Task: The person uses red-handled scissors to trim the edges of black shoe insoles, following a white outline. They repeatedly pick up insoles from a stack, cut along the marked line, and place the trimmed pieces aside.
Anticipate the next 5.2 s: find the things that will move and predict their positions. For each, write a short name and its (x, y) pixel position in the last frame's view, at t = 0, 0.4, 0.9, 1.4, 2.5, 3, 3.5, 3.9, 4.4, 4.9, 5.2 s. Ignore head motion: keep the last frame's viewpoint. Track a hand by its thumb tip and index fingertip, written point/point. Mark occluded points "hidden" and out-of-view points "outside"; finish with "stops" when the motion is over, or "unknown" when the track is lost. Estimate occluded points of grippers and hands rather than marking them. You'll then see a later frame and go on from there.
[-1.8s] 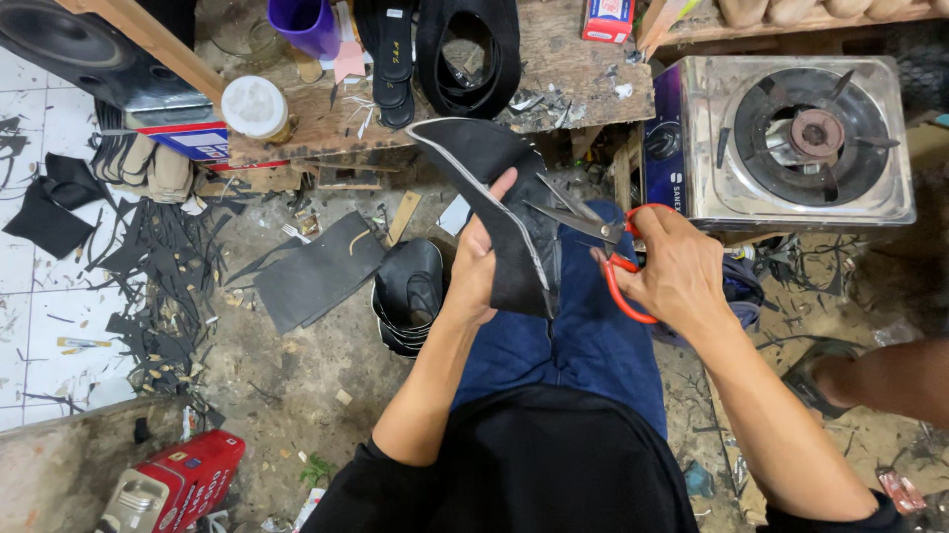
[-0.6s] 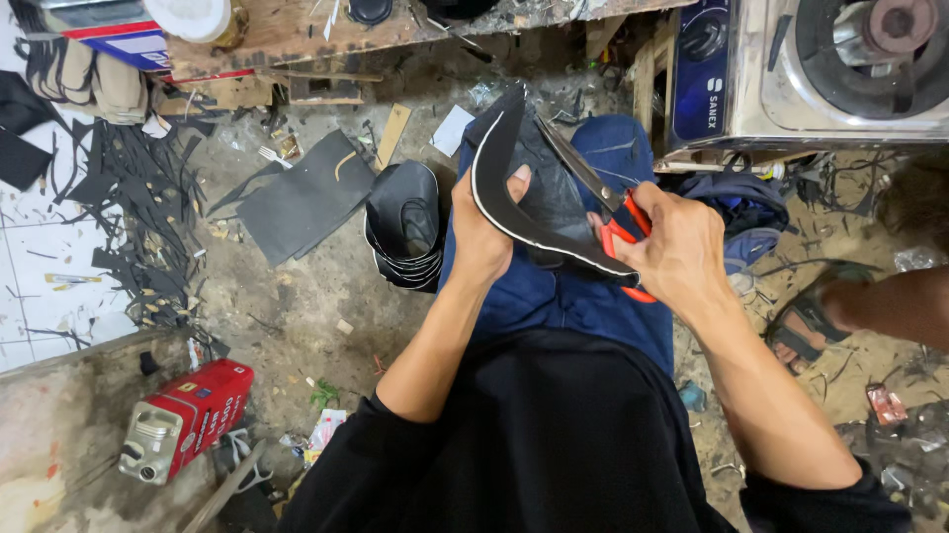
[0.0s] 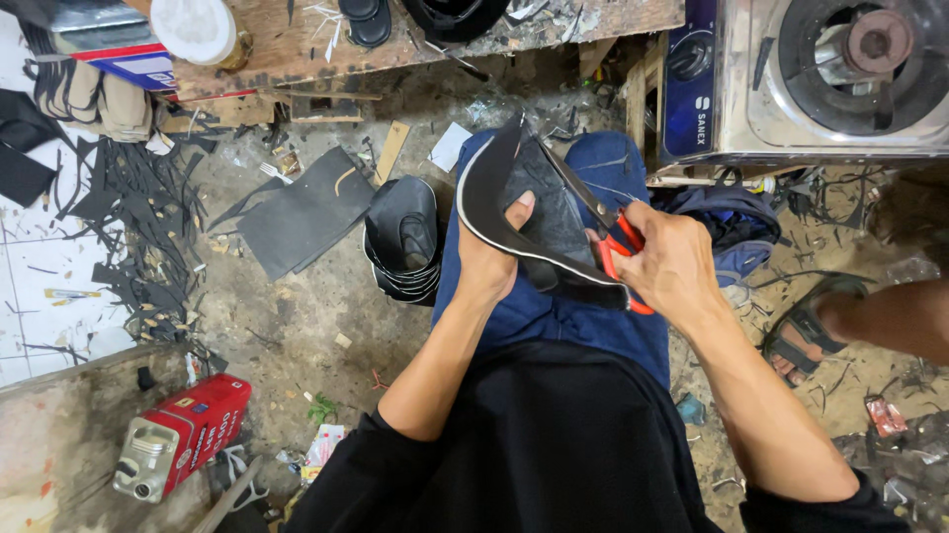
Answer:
red-handled scissors: (608, 225) (619, 208) (632, 215) (729, 173) (771, 143) (729, 170) (662, 196) (653, 184) (640, 174) (643, 179) (632, 189)
black shoe piece with white edge: (526, 215) (483, 181) (496, 184) (595, 227) (626, 248) (526, 23) outside stops
black shoe piece with white edge: (402, 228) (402, 228) (402, 228) (402, 228) (402, 228) (402, 228) (402, 228) (402, 228) (394, 222) (389, 192) (415, 164)
left hand: (527, 203)/(503, 158) (529, 219)/(523, 150) (525, 222)/(527, 154) (500, 220)/(487, 171) (522, 337)/(535, 265) (470, 133)/(448, 125) (455, 31)/outside (448, 233)/(419, 203) (427, 220)/(415, 231) (348, 184)/(359, 179) (324, 187)/(353, 188)
right hand: (590, 236)/(629, 236) (602, 227)/(648, 203) (606, 229)/(647, 235) (659, 194)/(678, 166) (700, 167)/(697, 148) (684, 161)/(666, 166) (614, 176)/(598, 189) (609, 174)/(593, 186) (594, 172)/(583, 182) (594, 173)/(583, 185) (588, 183)/(584, 187)

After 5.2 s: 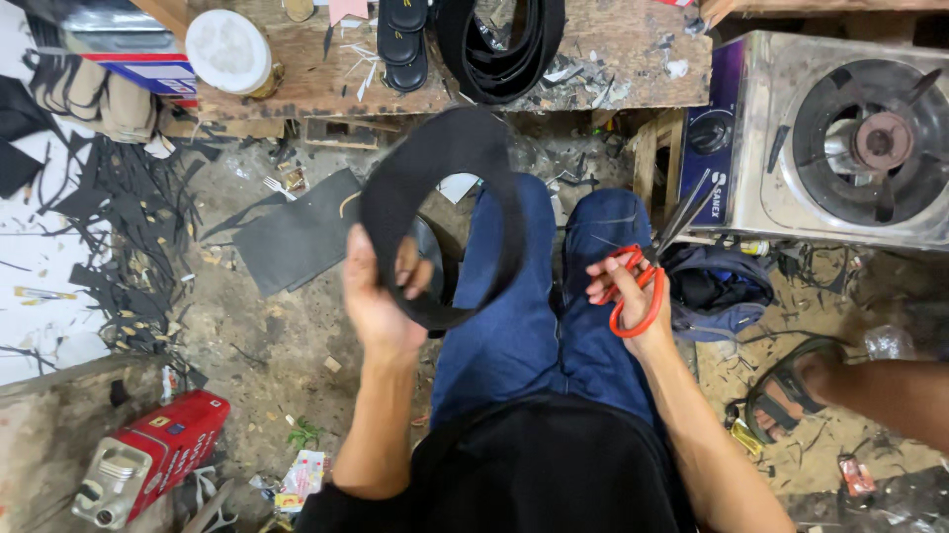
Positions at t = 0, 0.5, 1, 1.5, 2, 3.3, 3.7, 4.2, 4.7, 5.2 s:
red-handled scissors: (651, 256) (753, 270) (723, 277) (647, 278) (613, 224) (652, 267) (642, 264) (628, 268) stops
black shoe piece with white edge: (442, 215) (642, 247) (549, 266) (569, 253) (585, 258) (536, 217) (561, 215) (552, 225) (555, 224) (537, 232)
left hand: (354, 236)/(383, 239) (493, 265)/(493, 246) (554, 291)/(555, 255) (559, 287)/(556, 233) (569, 266)/(555, 214) (541, 224)/(516, 226) (547, 235)/(522, 171) (550, 236)/(531, 227) (548, 238)/(531, 243) (535, 216)/(516, 171)
right hand: (609, 246)/(603, 248) (666, 289)/(687, 251) (661, 285)/(668, 277) (609, 288)/(641, 275) (592, 242)/(621, 228) (630, 307)/(679, 263) (626, 295)/(672, 248) (636, 295)/(652, 268) (641, 297)/(655, 283) (606, 304)/(651, 289)

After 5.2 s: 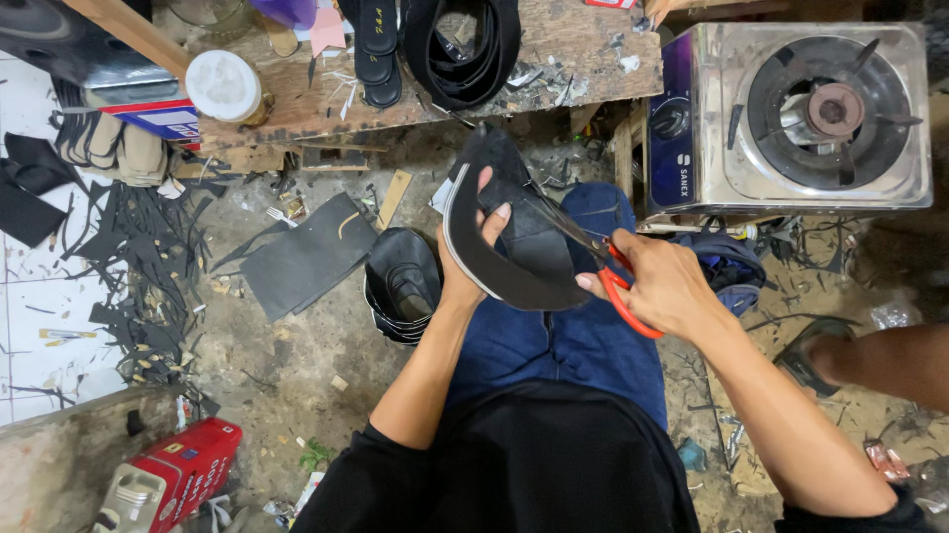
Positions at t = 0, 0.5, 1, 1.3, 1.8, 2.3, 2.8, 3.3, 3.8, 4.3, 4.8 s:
red-handled scissors: (601, 253) (594, 245) (592, 245) (590, 245) (584, 237) (588, 239) (583, 241) (583, 240) (596, 235) (604, 217) (617, 239)
black shoe piece with white edge: (512, 222) (530, 215) (520, 273) (520, 263) (513, 253) (515, 227) (501, 230) (503, 234) (449, 185) (486, 181) (469, 243)
left hand: (509, 207)/(488, 168) (521, 223)/(500, 185) (526, 236)/(529, 231) (524, 238)/(515, 217) (532, 234)/(517, 251) (514, 222)/(495, 198) (512, 224)/(483, 180) (519, 223)/(493, 180) (503, 218)/(476, 166) (529, 244)/(516, 180) (518, 218)/(508, 190)
right hand: (585, 285)/(627, 268) (589, 277)/(621, 248) (588, 265)/(615, 250) (597, 266)/(615, 256) (592, 256)/(614, 246) (598, 263)/(615, 247) (591, 263)/(615, 251) (586, 257)/(610, 250) (579, 264)/(620, 232) (585, 247)/(629, 204) (592, 246)/(625, 261)

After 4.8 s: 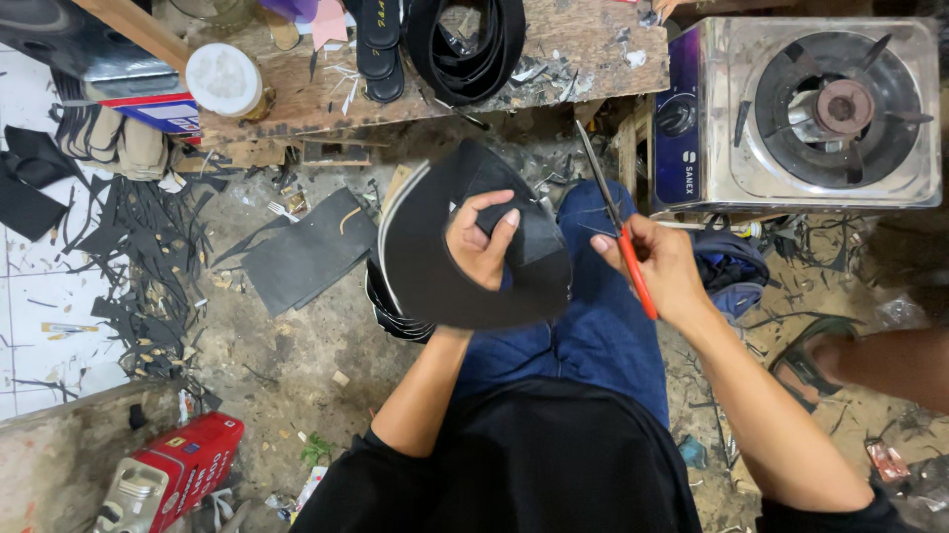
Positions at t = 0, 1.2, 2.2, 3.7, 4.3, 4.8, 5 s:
red-handled scissors: (621, 237) (609, 260) (605, 260) (620, 237) (607, 212) (623, 218) (626, 219)
black shoe piece with white edge: (472, 240) (526, 247) (532, 259) (455, 241) (648, 144) (471, 14) outside
left hand: (521, 215)/(511, 187) (526, 239)/(490, 182) (536, 241)/(500, 187) (522, 221)/(515, 193) (556, 294)/(548, 241) (485, 98)/(451, 69) (500, 48)/outside
right hand: (596, 244)/(629, 260) (609, 287)/(636, 257) (603, 284)/(629, 259) (592, 248)/(616, 263) (574, 213)/(575, 213) (579, 213)/(581, 231) (579, 216)/(579, 232)

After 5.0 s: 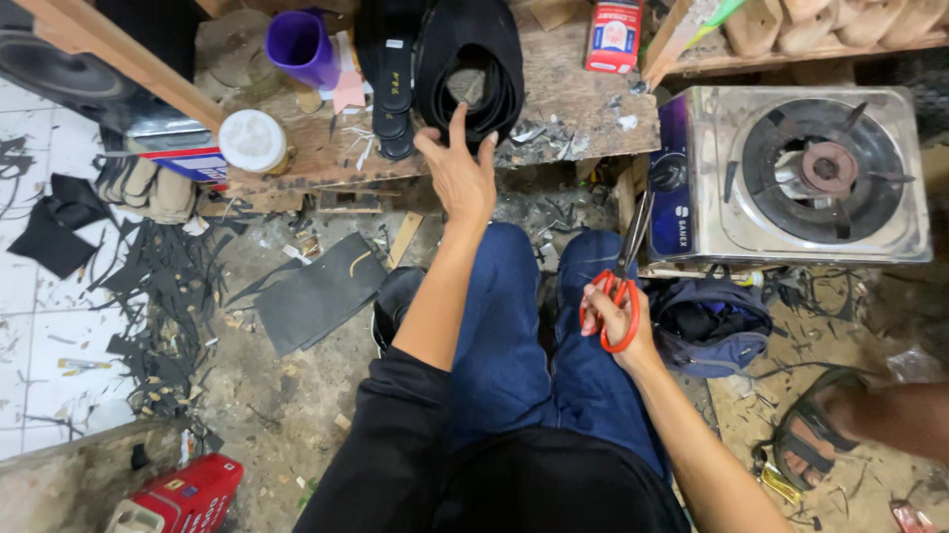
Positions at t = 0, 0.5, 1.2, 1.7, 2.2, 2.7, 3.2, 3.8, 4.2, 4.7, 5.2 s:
red-handled scissors: (621, 271) (642, 273) (632, 269) (632, 270) (630, 269) (632, 268) (628, 268) (734, 274) (689, 314) (648, 288) (657, 288)
black shoe piece with white edge: (396, 302) (396, 302) (396, 302) (408, 306) (406, 309) (407, 306) (371, 307) (606, 279) (534, 264) (545, 328) (550, 392)
left hand: (501, 116)/(458, 70) (458, 290)/(446, 288) (438, 331)/(424, 320) (473, 322)/(452, 321) (456, 310)/(459, 295) (447, 314)/(452, 322) (328, 312)/(349, 312) (488, 289)/(505, 285) (543, 310)/(539, 299) (559, 293)/(555, 258) (560, 317)/(561, 271)
right hand: (576, 267)/(577, 282) (601, 275)/(603, 282) (594, 275)/(598, 283) (594, 277)/(592, 286) (594, 280)/(594, 286) (591, 275)/(592, 286) (584, 269)/(582, 284) (648, 287)/(684, 276) (633, 340)/(646, 321) (603, 314)/(636, 295) (617, 308)/(645, 293)

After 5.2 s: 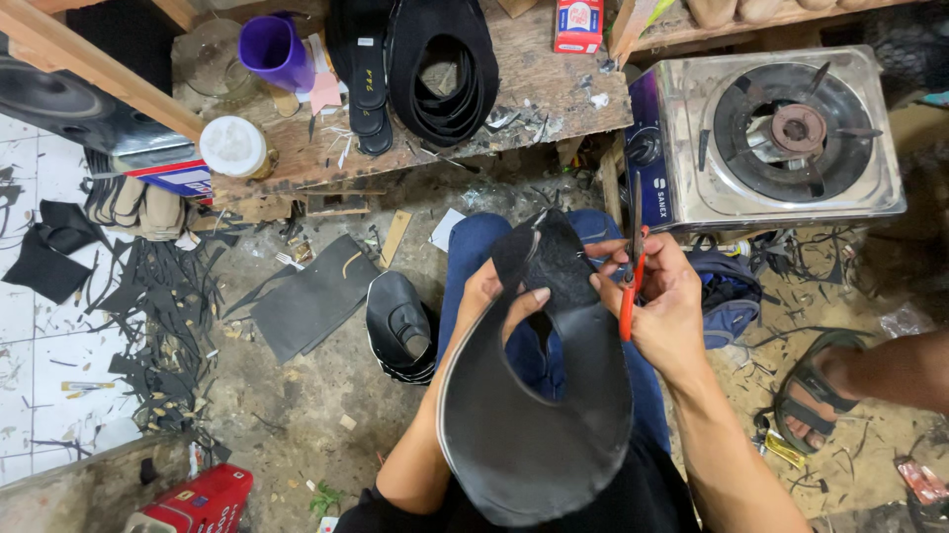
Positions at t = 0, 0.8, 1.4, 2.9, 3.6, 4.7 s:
red-handled scissors: (635, 255) (573, 219) (564, 212) (585, 268) (581, 273) (596, 276)
black shoe piece with white edge: (537, 363) (549, 311) (513, 275) (525, 273) (521, 279) (525, 315)
left hand: (544, 292)/(542, 248) (533, 263)/(523, 224) (539, 238)/(531, 224) (507, 250)/(489, 214) (501, 249)/(494, 240) (490, 241)/(480, 212)
right hand: (598, 278)/(624, 261) (557, 256)/(582, 231) (535, 240)/(553, 218) (586, 296)/(608, 258) (589, 298)/(614, 285) (576, 297)/(621, 290)

